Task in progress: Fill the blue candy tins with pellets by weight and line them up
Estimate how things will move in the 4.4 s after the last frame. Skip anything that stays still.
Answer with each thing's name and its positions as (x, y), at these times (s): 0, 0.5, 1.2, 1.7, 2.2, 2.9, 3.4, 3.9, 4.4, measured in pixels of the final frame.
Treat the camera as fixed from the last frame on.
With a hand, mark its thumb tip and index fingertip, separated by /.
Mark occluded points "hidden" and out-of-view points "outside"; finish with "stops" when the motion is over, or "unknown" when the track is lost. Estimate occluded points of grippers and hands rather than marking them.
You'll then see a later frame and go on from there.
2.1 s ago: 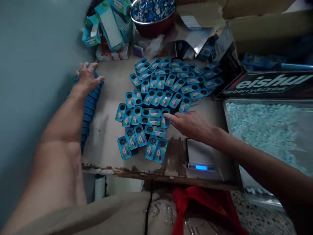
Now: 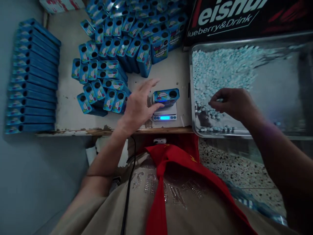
left hand: (162, 104)/(160, 83) (151, 111)/(151, 93) (154, 105)/(153, 93) (151, 108)/(149, 96) (146, 105)/(147, 98) (145, 105)/(149, 100) (142, 103)/(146, 96) (155, 94)/(155, 92) (164, 96)/(164, 95)
right hand: (213, 105)/(213, 104) (177, 95)/(172, 99) (217, 110)/(216, 101) (208, 112)/(203, 111) (202, 104)/(209, 102) (180, 93)/(167, 94) (191, 68)/(191, 63) (212, 119)/(206, 109) (209, 116)/(205, 112)

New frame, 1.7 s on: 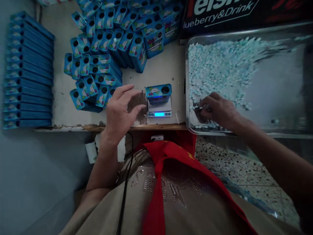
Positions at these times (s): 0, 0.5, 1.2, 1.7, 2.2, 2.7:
left hand: (144, 104)/(142, 92) (139, 102)/(140, 95) (138, 102)/(142, 96) (134, 99)/(138, 92) (146, 91)/(146, 88) (157, 92)/(157, 91)
right hand: (204, 110)/(200, 109) (196, 101)/(204, 99) (172, 89)/(160, 91) (181, 63)/(179, 58) (207, 116)/(202, 106) (205, 113)/(202, 110)

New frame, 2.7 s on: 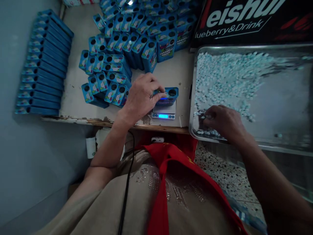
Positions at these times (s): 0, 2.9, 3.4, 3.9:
blue candy tin: (167, 95) hidden (48, 13) (48, 13)
blue candy tin: (99, 23) (99, 23) (91, 34) (130, 50)
left hand: (164, 93)/(164, 92) (59, 0)/(55, 6) (98, 43)/(93, 34) (132, 57)/(119, 36)

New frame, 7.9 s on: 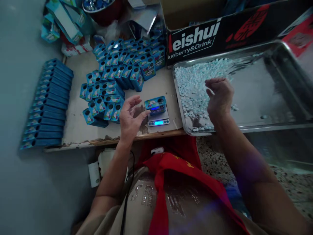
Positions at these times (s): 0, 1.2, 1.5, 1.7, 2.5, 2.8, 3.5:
blue candy tin: (156, 106) (159, 103) (179, 76) (186, 87) (154, 105) stops
left hand: (150, 111)/(139, 98) (159, 109)/(156, 100) (187, 92)/(192, 91) (181, 87)/(185, 83) (153, 111)/(144, 99) (142, 111)/(135, 104) (145, 110)/(138, 101)
right hand: (211, 88)/(211, 85) (200, 80)/(196, 88) unknown

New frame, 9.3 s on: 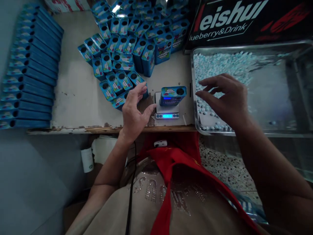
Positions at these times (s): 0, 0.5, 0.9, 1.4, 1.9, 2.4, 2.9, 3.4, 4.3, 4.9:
blue candy tin: (173, 95) (173, 95) (173, 95) (170, 92) (191, 85) (217, 83) (174, 91) (170, 94) (170, 94) (184, 93)
left hand: (161, 103)/(146, 85) (171, 99)/(157, 80) (166, 107)/(157, 91) (164, 102)/(156, 81) (191, 95)/(187, 81) (215, 94)/(217, 78) (182, 97)/(170, 86) (166, 104)/(152, 85) (164, 103)/(151, 88) (180, 98)/(186, 93)
right hand: (197, 93)/(196, 87) (211, 88)/(208, 83) (195, 109)/(197, 98) unknown

